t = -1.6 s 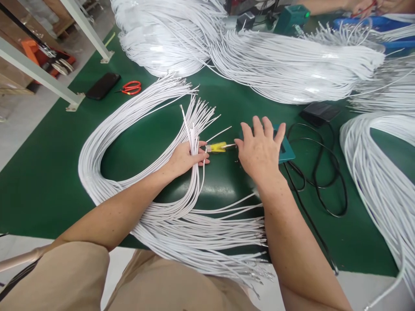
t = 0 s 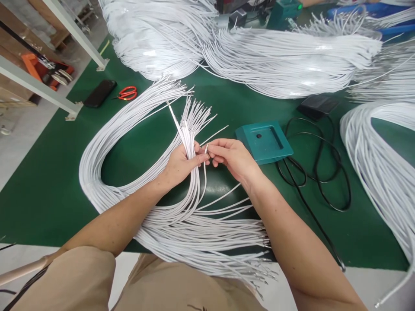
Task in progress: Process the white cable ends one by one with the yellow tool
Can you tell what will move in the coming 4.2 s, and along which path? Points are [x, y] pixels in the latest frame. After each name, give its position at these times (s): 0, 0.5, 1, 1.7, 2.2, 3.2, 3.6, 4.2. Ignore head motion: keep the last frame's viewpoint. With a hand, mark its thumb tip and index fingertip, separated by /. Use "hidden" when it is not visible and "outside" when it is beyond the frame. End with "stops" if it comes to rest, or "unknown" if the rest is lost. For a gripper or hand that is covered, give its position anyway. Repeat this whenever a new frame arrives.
left hand: [211, 156]/[198, 153] [214, 160]/[201, 155] [209, 156]/[208, 140] [206, 155]/[203, 144] [206, 155]/[203, 143] [203, 154]/[201, 149] [207, 162]/[206, 142] [209, 157]/[199, 153]
right hand: [206, 147]/[208, 152] [207, 139]/[210, 153] [208, 145]/[206, 150] [227, 145]/[221, 147] [227, 145]/[221, 147] [200, 181]/[202, 185] [207, 152]/[207, 159] [205, 147]/[207, 152]

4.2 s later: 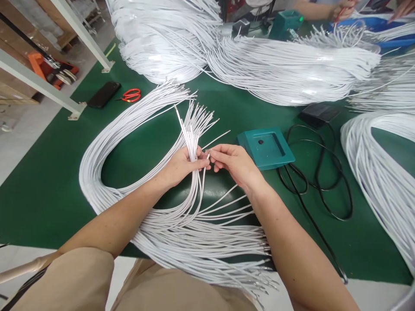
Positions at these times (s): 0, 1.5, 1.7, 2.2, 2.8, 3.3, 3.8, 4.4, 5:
left hand: [211, 162]/[201, 157] [210, 162]/[212, 150] [210, 162]/[209, 152] [209, 161]/[207, 149] [206, 157]/[203, 147] [207, 159]/[204, 149] [204, 157]/[203, 150] [202, 160]/[205, 144] [210, 169]/[209, 151]
right hand: [208, 152]/[209, 156] [210, 153]/[206, 156] [212, 157]/[210, 160] [211, 153]/[209, 160] [225, 151]/[220, 150] [228, 146]/[223, 136] [209, 164]/[204, 164] [202, 170]/[200, 179] [205, 156]/[210, 160]

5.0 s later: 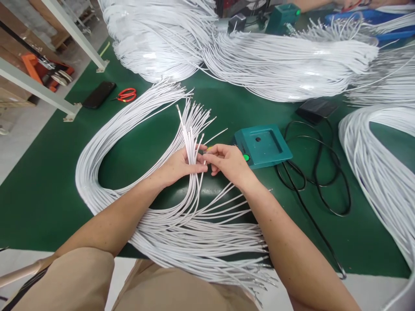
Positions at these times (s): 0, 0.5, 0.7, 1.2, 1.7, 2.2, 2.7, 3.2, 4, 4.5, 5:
left hand: [207, 168]/[206, 149] [209, 162]/[196, 156] [211, 165]/[198, 158] [207, 161]/[204, 144] [202, 156]/[202, 145] [206, 156]/[201, 146] [205, 158]/[204, 144] [208, 158]/[205, 146] [205, 157]/[204, 146] stops
right hand: [201, 155]/[206, 158] [208, 141]/[207, 153] [205, 143]/[206, 158] [206, 147]/[203, 153] [212, 149]/[210, 152] [222, 150]/[215, 151] [213, 147]/[202, 149] [211, 152]/[206, 154] [207, 152]/[203, 153] [212, 145]/[206, 148] [212, 151]/[207, 153]

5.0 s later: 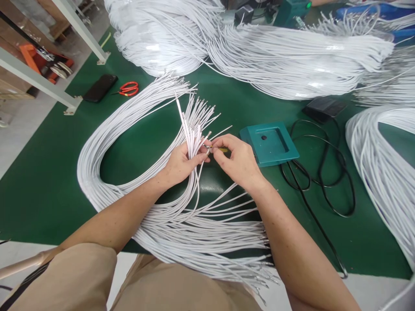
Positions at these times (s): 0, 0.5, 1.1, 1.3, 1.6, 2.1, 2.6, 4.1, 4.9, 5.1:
left hand: [209, 154]/[209, 144] [210, 155]/[208, 144] [208, 156]/[205, 144] [208, 157]/[205, 145] [209, 156]/[206, 145] [205, 158]/[204, 149] [202, 161]/[202, 149] [219, 158]/[211, 155] [219, 159]/[212, 158] [216, 155]/[208, 152]
right hand: [217, 148]/[212, 151] [213, 149]/[212, 154] [231, 145]/[223, 149] [230, 145]/[223, 149] [240, 137]/[237, 129] [205, 168]/[201, 170] [235, 204]/[232, 204] [217, 147]/[216, 150] [219, 137]/[219, 154] [220, 141]/[216, 151]

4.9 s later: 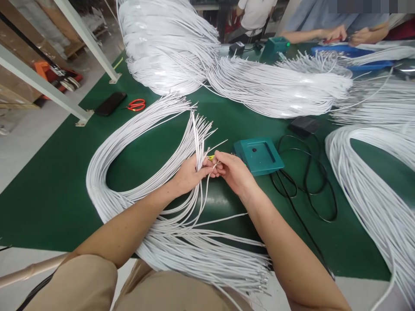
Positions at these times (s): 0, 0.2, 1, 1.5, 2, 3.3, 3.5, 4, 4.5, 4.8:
left hand: [216, 167]/[210, 167] [213, 164]/[206, 162] [208, 163]/[207, 152] [207, 165]/[205, 154] [207, 166]/[204, 156] [207, 170]/[199, 166] [207, 174]/[196, 166] [208, 168]/[195, 164] [210, 170]/[199, 167] [208, 167]/[209, 152]
right hand: [216, 149]/[216, 163] [217, 152]/[213, 160] [220, 154]/[218, 154] [224, 155]/[221, 159] [234, 148]/[233, 138] [203, 176]/[206, 181] [205, 166]/[207, 170] [210, 157]/[214, 165] [212, 153]/[211, 165] [209, 156]/[208, 162]

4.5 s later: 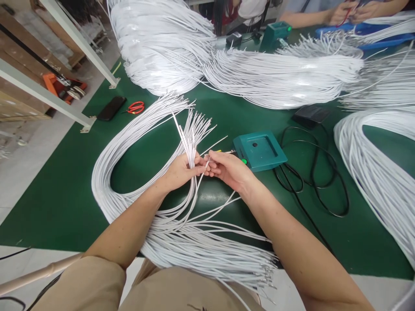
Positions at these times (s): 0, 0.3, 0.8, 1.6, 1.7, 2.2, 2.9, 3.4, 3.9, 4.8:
left hand: [208, 168]/[197, 166] [206, 166]/[207, 150] [206, 163]/[204, 151] [209, 166]/[207, 153] [209, 166]/[206, 152] [208, 164]/[204, 152] [207, 165]/[203, 154] [205, 164]/[202, 154] [203, 163]/[204, 156] [210, 162]/[200, 158]
right hand: [208, 150]/[209, 163] [206, 154]/[206, 160] [220, 154]/[217, 155] [212, 154]/[210, 158] [214, 153]/[213, 157] [221, 153]/[218, 154] [225, 153]/[220, 155] [235, 144]/[237, 132] [198, 174]/[196, 178] [208, 153]/[208, 157]

